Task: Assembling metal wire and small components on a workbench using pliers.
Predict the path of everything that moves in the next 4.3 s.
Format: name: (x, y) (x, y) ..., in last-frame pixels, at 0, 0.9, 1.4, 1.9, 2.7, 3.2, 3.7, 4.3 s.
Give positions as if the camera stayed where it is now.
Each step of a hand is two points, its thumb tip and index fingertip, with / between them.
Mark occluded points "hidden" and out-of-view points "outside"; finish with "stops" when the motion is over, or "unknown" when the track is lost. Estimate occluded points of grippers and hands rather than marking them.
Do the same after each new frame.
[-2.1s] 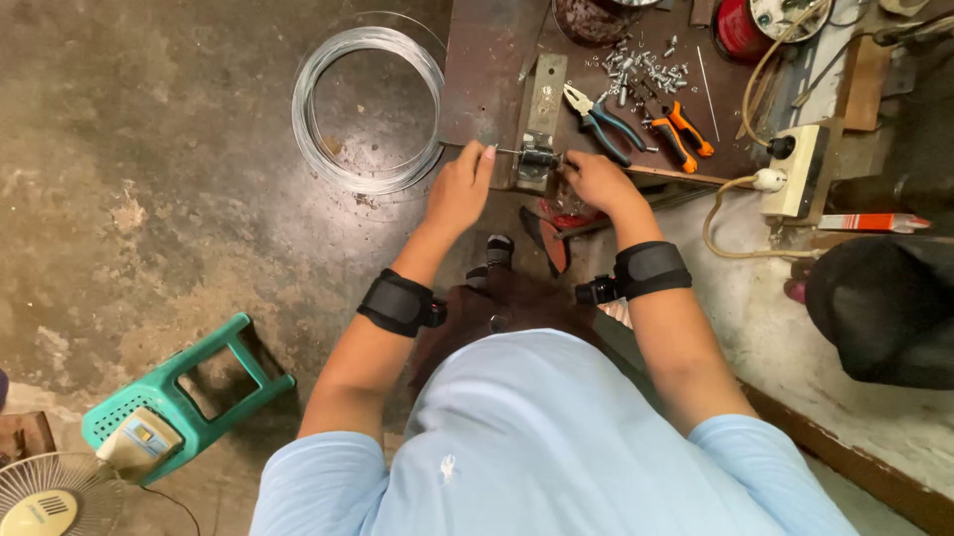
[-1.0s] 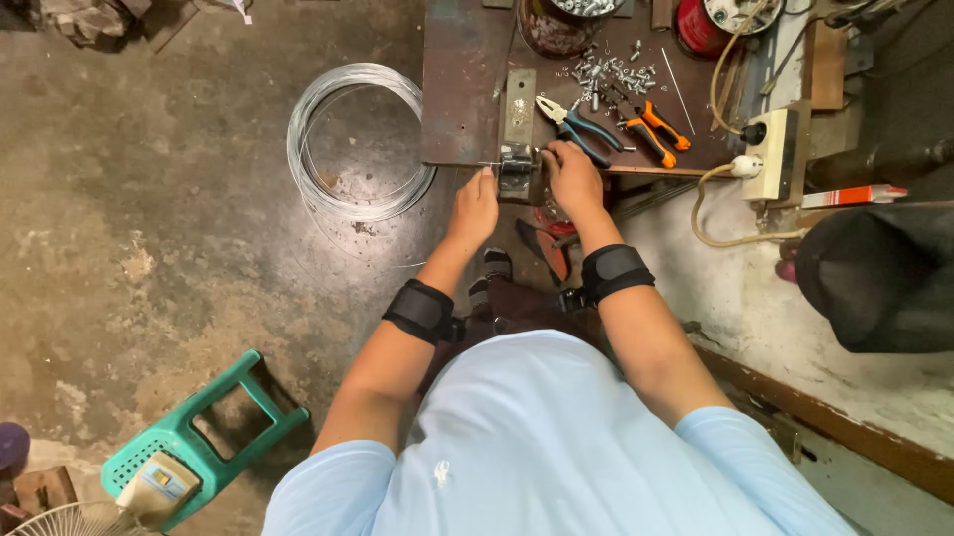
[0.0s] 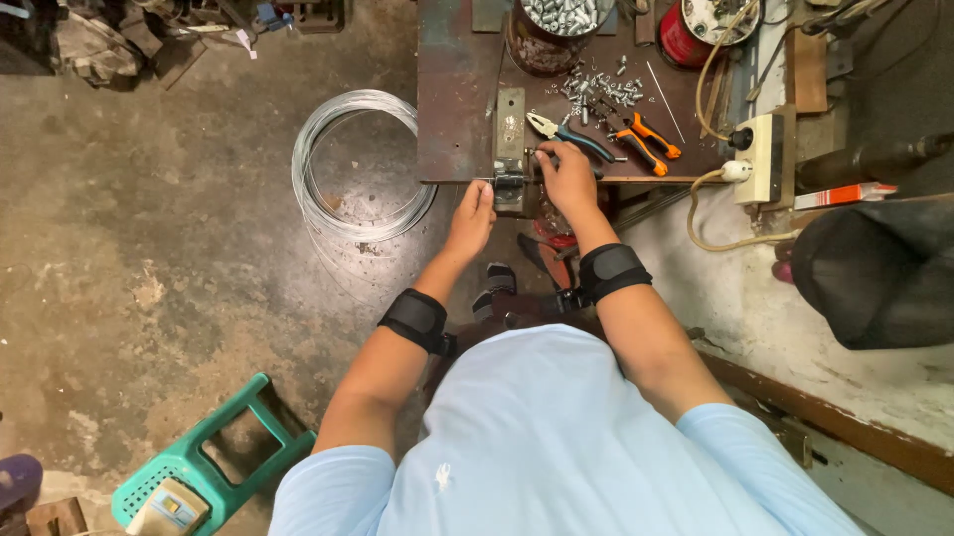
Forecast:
metal hand crank with winding rod: (531, 164) (531, 162) (530, 181) (526, 207) (531, 161) (525, 207) (531, 172) (522, 211)
left hand: (488, 187)/(495, 196) (493, 187)/(489, 212) (487, 186)/(485, 211) (484, 186)/(488, 208) (486, 189)/(479, 211) (483, 185)/(487, 191) (483, 191)/(483, 202) (480, 188)/(483, 199)
right hand: (537, 152)/(541, 147) (542, 145)/(540, 138) (537, 189)/(535, 179) (544, 243)/(539, 228) (548, 148)/(539, 132) (540, 240)/(534, 223) (551, 170)/(546, 157) (541, 246)/(535, 228)

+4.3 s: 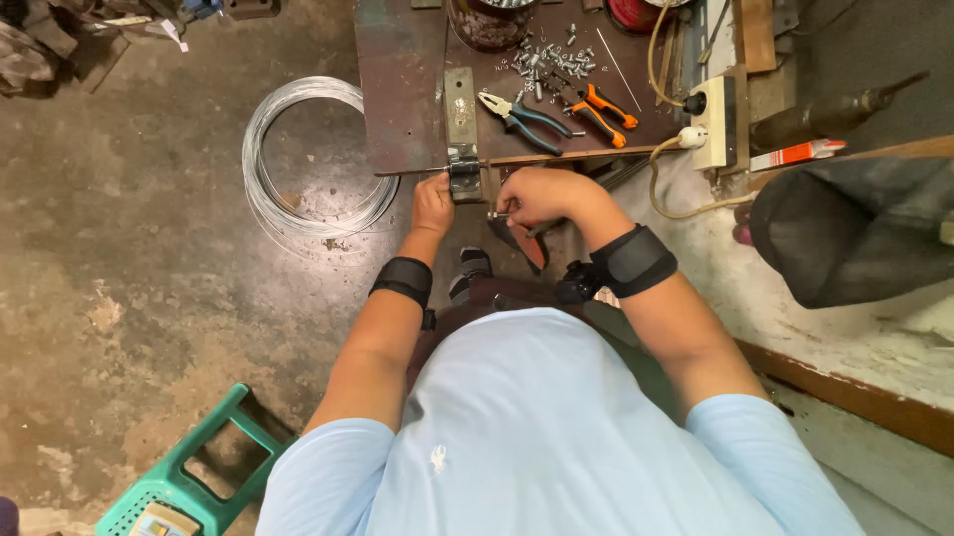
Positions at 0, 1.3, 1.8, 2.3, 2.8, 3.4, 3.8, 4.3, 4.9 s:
metal hand crank with winding rod: (489, 191) (489, 152) (494, 147) (492, 192) (490, 188) (488, 150) (493, 181) (491, 193) (492, 166)
right hand: (512, 225)/(504, 207) (510, 150)/(494, 127) (509, 150)/(505, 143) (513, 227)/(507, 217) (504, 205)/(501, 189) (508, 144)/(495, 127) (517, 204)/(508, 190) (515, 235)/(517, 214) (514, 179)/(497, 161)

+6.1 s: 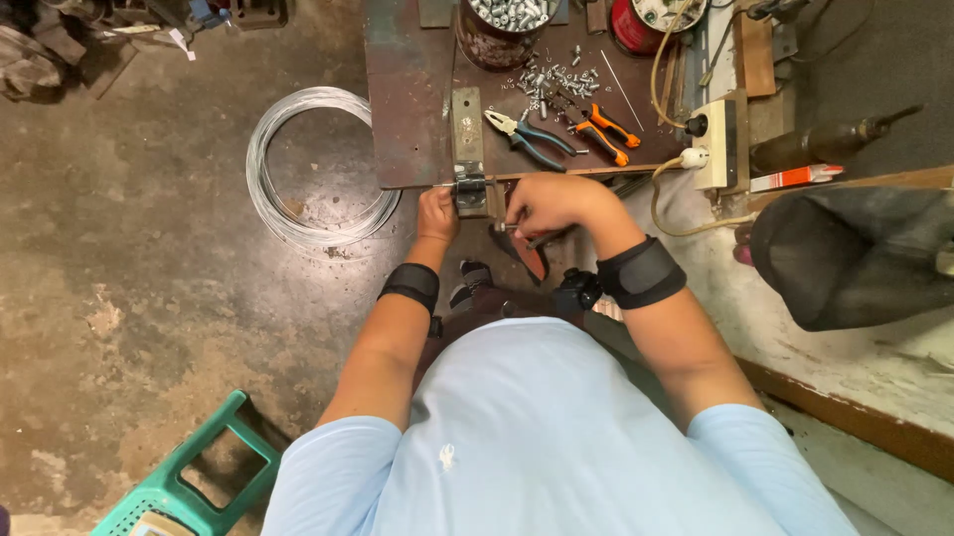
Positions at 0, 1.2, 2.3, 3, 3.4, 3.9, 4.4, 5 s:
metal hand crank with winding rod: (495, 205) (495, 154) (505, 175) (504, 171) (504, 169) (499, 176) (506, 165) (504, 172)
thin silver wire strand: (447, 189) (450, 188) (452, 188) (455, 180) (454, 168) (451, 167) (453, 176) (454, 182)
left hand: (446, 187)/(450, 198) (448, 187)/(454, 192) (454, 186)/(454, 200) (455, 181)/(458, 182) (454, 172)/(460, 185) (454, 175)/(453, 166) stops
right hand: (521, 239)/(512, 231) (523, 156)/(503, 135) (530, 192)/(523, 181) (516, 181)/(520, 181) (515, 183)/(519, 184) (508, 200)/(515, 200) (523, 183)/(517, 177) (515, 186)/(504, 164)

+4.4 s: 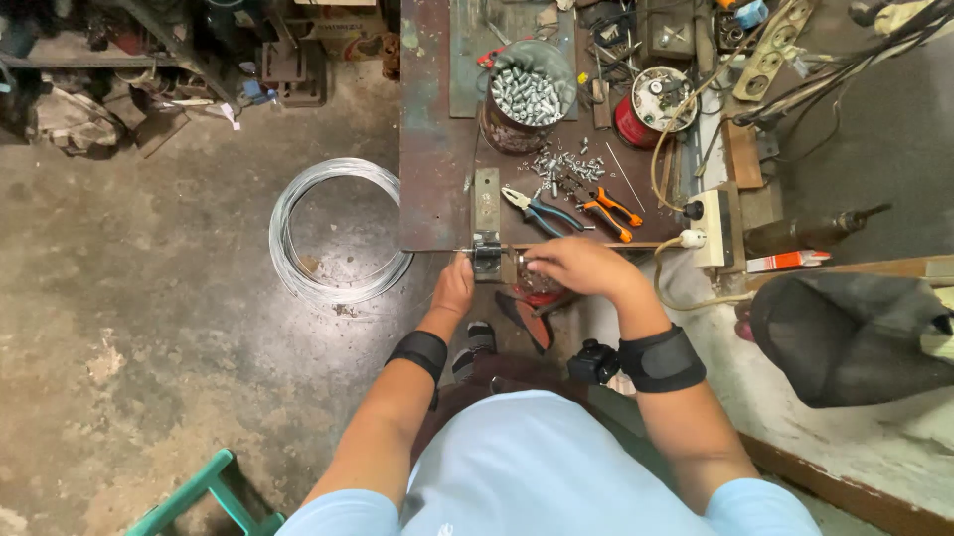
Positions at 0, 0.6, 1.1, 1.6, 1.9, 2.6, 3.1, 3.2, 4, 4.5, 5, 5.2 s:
metal hand crank with winding rod: (516, 256) (512, 258) (509, 245) (508, 273) (506, 239) (504, 235) (506, 250) (505, 237) (507, 255) (501, 264) (505, 280) (508, 276)
right hand: (530, 274)/(525, 267) (521, 271)/(512, 251) (528, 248)/(521, 236) (532, 304)/(523, 294) (520, 235)/(516, 225) (519, 234)/(512, 219) (528, 262)/(521, 254) (520, 230)/(514, 215) (522, 265)/(520, 261) (516, 276)/(514, 274) (521, 312)/(517, 297) (529, 306)/(523, 295)

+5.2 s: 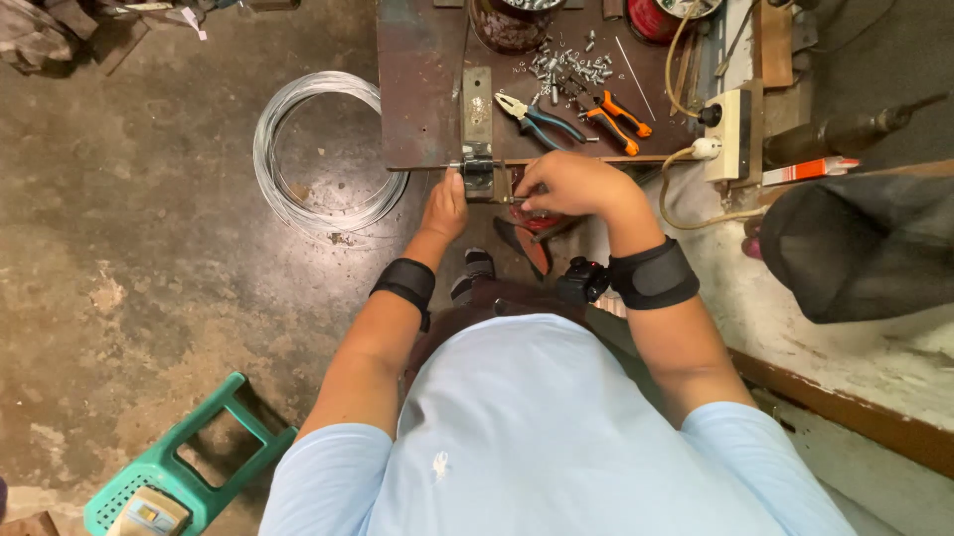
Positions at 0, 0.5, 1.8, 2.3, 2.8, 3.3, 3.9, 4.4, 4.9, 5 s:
metal hand crank with winding rod: (505, 180) (506, 141) (503, 142) (508, 182) (502, 182) (503, 138) (507, 145) (511, 183) (507, 170) (504, 189)
right hand: (529, 212)/(522, 201) (524, 132)/(522, 117) (520, 129)/(516, 114) (530, 213)/(523, 200) (518, 215)/(508, 200) (516, 119)/(512, 110) (524, 137)/(513, 118) (533, 210)/(524, 199) (518, 189)/(508, 178) (516, 221)/(511, 207)

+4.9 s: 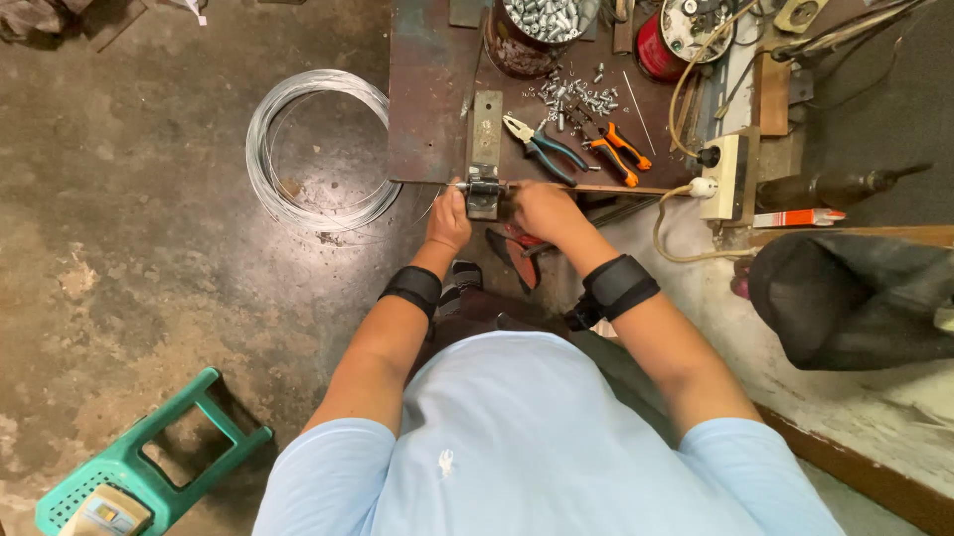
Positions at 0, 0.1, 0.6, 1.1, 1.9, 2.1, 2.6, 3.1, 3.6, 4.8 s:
metal hand crank with winding rod: (508, 189) (504, 209) (507, 164) (509, 205) (511, 163) (506, 166) (516, 169) (506, 187) (510, 198) (514, 198)
thin silver wire strand: (450, 186) (451, 187) (450, 186) (452, 188) (454, 184) (453, 182) (456, 177) (463, 176) (460, 176) (474, 173)
left hand: (457, 191)/(458, 178) (457, 192)/(461, 180) (455, 192)/(455, 178) (455, 192)/(456, 176) (456, 190)/(457, 175) (454, 189)/(453, 173) (447, 178)/(457, 186) (465, 171)/(466, 194) (459, 167)/(455, 190) (476, 186)/(465, 174)
right hand: (518, 209)/(509, 197) (515, 241)/(511, 227) (527, 152)/(514, 139) (526, 239)/(522, 225) (521, 140)/(520, 131) (518, 148)/(514, 140) (536, 164)/(539, 155) (513, 198)/(518, 188) (508, 237)/(509, 236) (591, 158)/(611, 137)

